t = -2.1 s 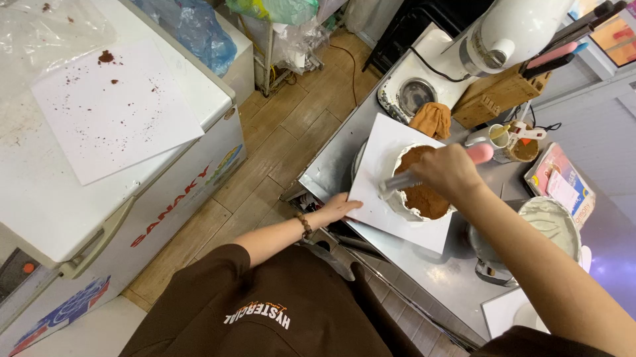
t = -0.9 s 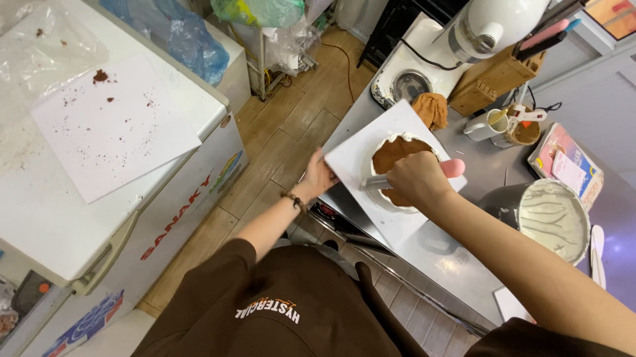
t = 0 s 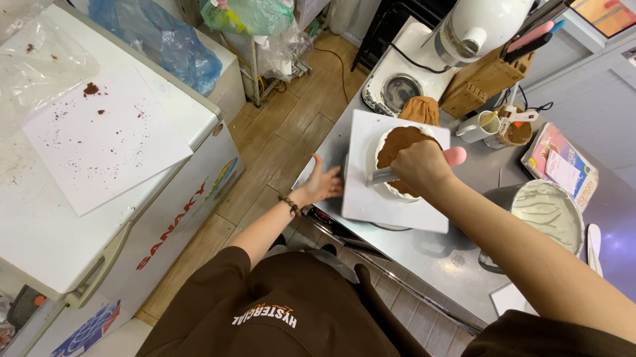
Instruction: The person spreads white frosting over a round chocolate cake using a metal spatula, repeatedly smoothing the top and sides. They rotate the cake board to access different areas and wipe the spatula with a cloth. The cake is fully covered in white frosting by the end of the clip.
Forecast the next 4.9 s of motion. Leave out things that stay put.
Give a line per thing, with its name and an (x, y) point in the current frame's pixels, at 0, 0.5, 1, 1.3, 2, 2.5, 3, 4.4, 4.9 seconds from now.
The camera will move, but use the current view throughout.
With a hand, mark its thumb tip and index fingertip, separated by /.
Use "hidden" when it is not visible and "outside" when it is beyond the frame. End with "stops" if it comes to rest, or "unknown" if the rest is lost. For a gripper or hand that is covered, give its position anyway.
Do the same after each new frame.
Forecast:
metal spatula with pink handle: (399, 172) (407, 187) (540, 208) (505, 259) (580, 256) (543, 238) (537, 219) (539, 225) (548, 225)
round chocolate cake on white square board: (402, 167) (406, 169) (389, 178) (389, 173) (382, 167) (375, 166) (377, 167) (413, 169) (413, 169)
left hand: (315, 155)/(344, 166) (311, 151)/(334, 158) (325, 153)/(332, 160) (328, 174)/(331, 169) (351, 195)/(340, 194) (349, 191)/(335, 193) (351, 194)/(337, 193) (411, 211)/(405, 188) (472, 236)/(458, 201)
right hand: (414, 173)/(417, 178) (421, 186)/(425, 194) (549, 242)/(561, 219) (486, 282)/(496, 273) (600, 259)/(600, 262) (541, 237)/(550, 241) (538, 216)/(540, 228) (545, 226)/(544, 233) (557, 230)/(552, 242)

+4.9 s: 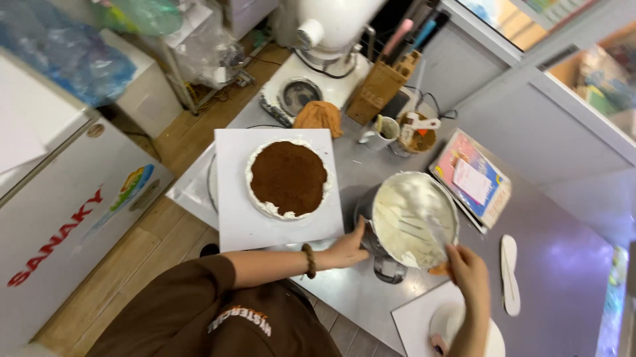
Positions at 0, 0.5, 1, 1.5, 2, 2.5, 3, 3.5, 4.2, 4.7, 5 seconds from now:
metal spatula with pink handle: (442, 241) (337, 212) (311, 215) (310, 211) (299, 221) (301, 217) (310, 206) (310, 201) (484, 255) (442, 239) (451, 236)
round chocolate cake on white square board: (286, 180) (286, 180) (296, 174) (297, 173) (294, 165) (297, 161) (300, 164) (301, 171) (290, 171) stops
left hand: (366, 252)/(357, 214) (328, 294)/(341, 294) (225, 237)/(241, 223) (223, 236)/(242, 222) (228, 228)/(240, 220) (230, 188)/(227, 168) (230, 187)/(225, 167) (226, 164)/(229, 165) (220, 162)/(224, 167) (218, 166)/(215, 163) (219, 166)/(217, 168)
right hand: (449, 246)/(447, 260) (339, 244)/(341, 221) (319, 238)/(320, 224) (316, 234)/(320, 221) (300, 252)/(303, 236) (300, 243)/(306, 231) (307, 229)/(311, 221) (313, 220)/(312, 214) (504, 269)/(496, 256) (448, 239)/(443, 238) (454, 240)/(451, 238)

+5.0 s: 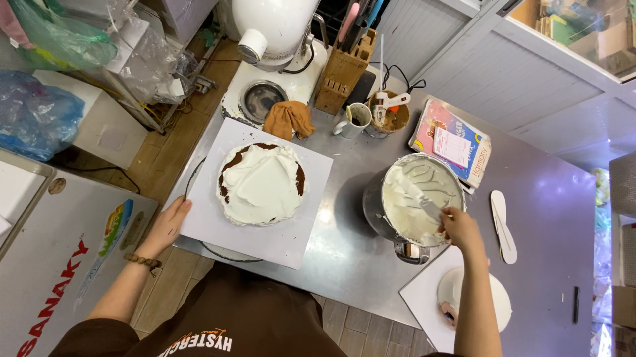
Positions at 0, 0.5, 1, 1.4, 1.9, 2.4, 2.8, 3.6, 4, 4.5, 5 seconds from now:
metal spatula with pink handle: (435, 212) (421, 210) (430, 224) (430, 221) (485, 251) (407, 234) (278, 217) (295, 203) (286, 211) (301, 207) (281, 216)
right hand: (439, 216)/(436, 214) (425, 211)/(424, 212) (434, 224)/(438, 221) (439, 225)/(437, 223) (497, 253)/(498, 250) (424, 268)/(420, 243) (294, 236)/(290, 223) (299, 222)/(300, 210) (295, 226)/(296, 213) (306, 229)/(306, 219) (297, 229)/(297, 215)

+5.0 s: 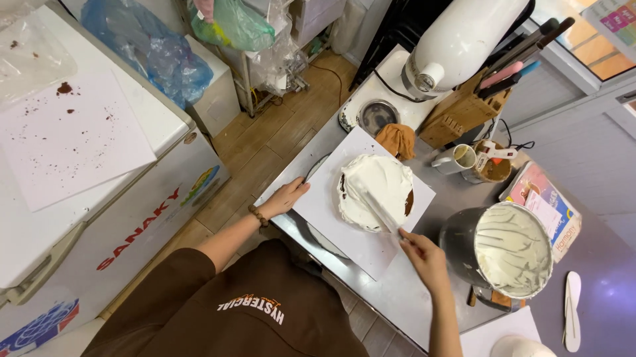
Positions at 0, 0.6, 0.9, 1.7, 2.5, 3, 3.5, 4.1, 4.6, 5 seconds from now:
metal spatula with pink handle: (392, 225) (429, 234) (402, 220) (380, 230) (372, 238) (403, 235) (400, 262) (400, 244) (383, 239) (381, 263)
round chocolate cake on white square board: (373, 194) (374, 203) (368, 210) (350, 207) (349, 203) (352, 206) (354, 205) (370, 195) (359, 180) (353, 198)
left hand: (308, 186)/(299, 192) (278, 133)/(301, 146) (281, 167)/(303, 184) (248, 168)/(289, 175) (255, 195)/(302, 212) (260, 179)/(302, 194) (261, 179)/(301, 195) (281, 188)/(312, 209) (283, 189)/(315, 215) (282, 178)/(314, 189)
right hand: (405, 242)/(407, 230) (436, 254)/(439, 242) (411, 238)/(412, 226) (392, 245)/(390, 233) (381, 256)/(380, 246) (407, 256)/(408, 242) (411, 281)/(414, 269) (403, 268)/(409, 257) (387, 258)/(391, 246) (385, 284)/(390, 273)

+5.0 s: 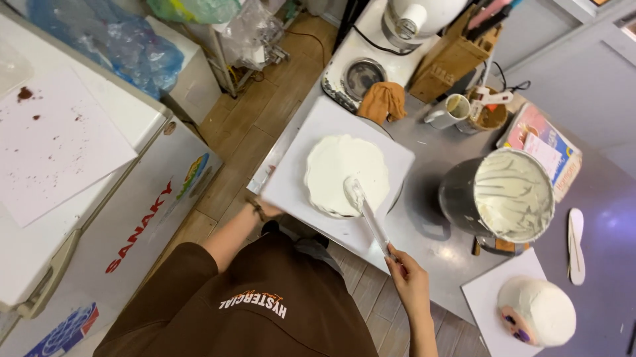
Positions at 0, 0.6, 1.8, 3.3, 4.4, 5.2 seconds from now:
metal spatula with pink handle: (381, 239) (390, 218) (388, 239) (408, 218) (474, 291) (478, 289)
round chocolate cake on white square board: (345, 177) (363, 168) (361, 182) (358, 183) (359, 159) (364, 165)
left hand: (269, 169)/(304, 174) (290, 177)/(312, 189) (272, 163)/(305, 169) (232, 153)/(280, 162) (296, 174)/(288, 165) (298, 188)/(293, 199)
right hand: (387, 259)/(391, 247) (394, 238)/(399, 226) (391, 261)/(397, 249) (403, 244)/(405, 233) (461, 317)/(473, 309) (461, 309)/(481, 303)

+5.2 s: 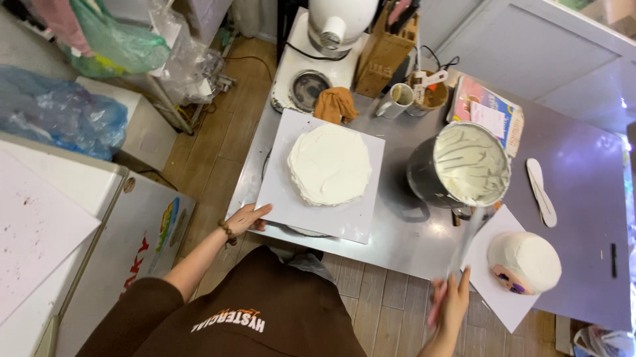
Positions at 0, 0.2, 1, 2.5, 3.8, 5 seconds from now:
metal spatula with pink handle: (462, 253) (459, 289) (544, 203) (508, 174) (324, 185) (315, 199)
round chocolate cake on white square board: (328, 167) (329, 166) (325, 166) (317, 168) (344, 172) (341, 172)
left hand: (269, 206)/(268, 217) (272, 203)/(272, 193) (277, 219)/(277, 209) (264, 205)/(268, 203) (289, 212)/(292, 201) (275, 203)/(277, 193)
right hand: (452, 277)/(468, 266) (459, 304)/(452, 297) (557, 196)/(556, 199) (518, 181)/(514, 169) (337, 180)/(339, 180) (330, 193)/(337, 195)

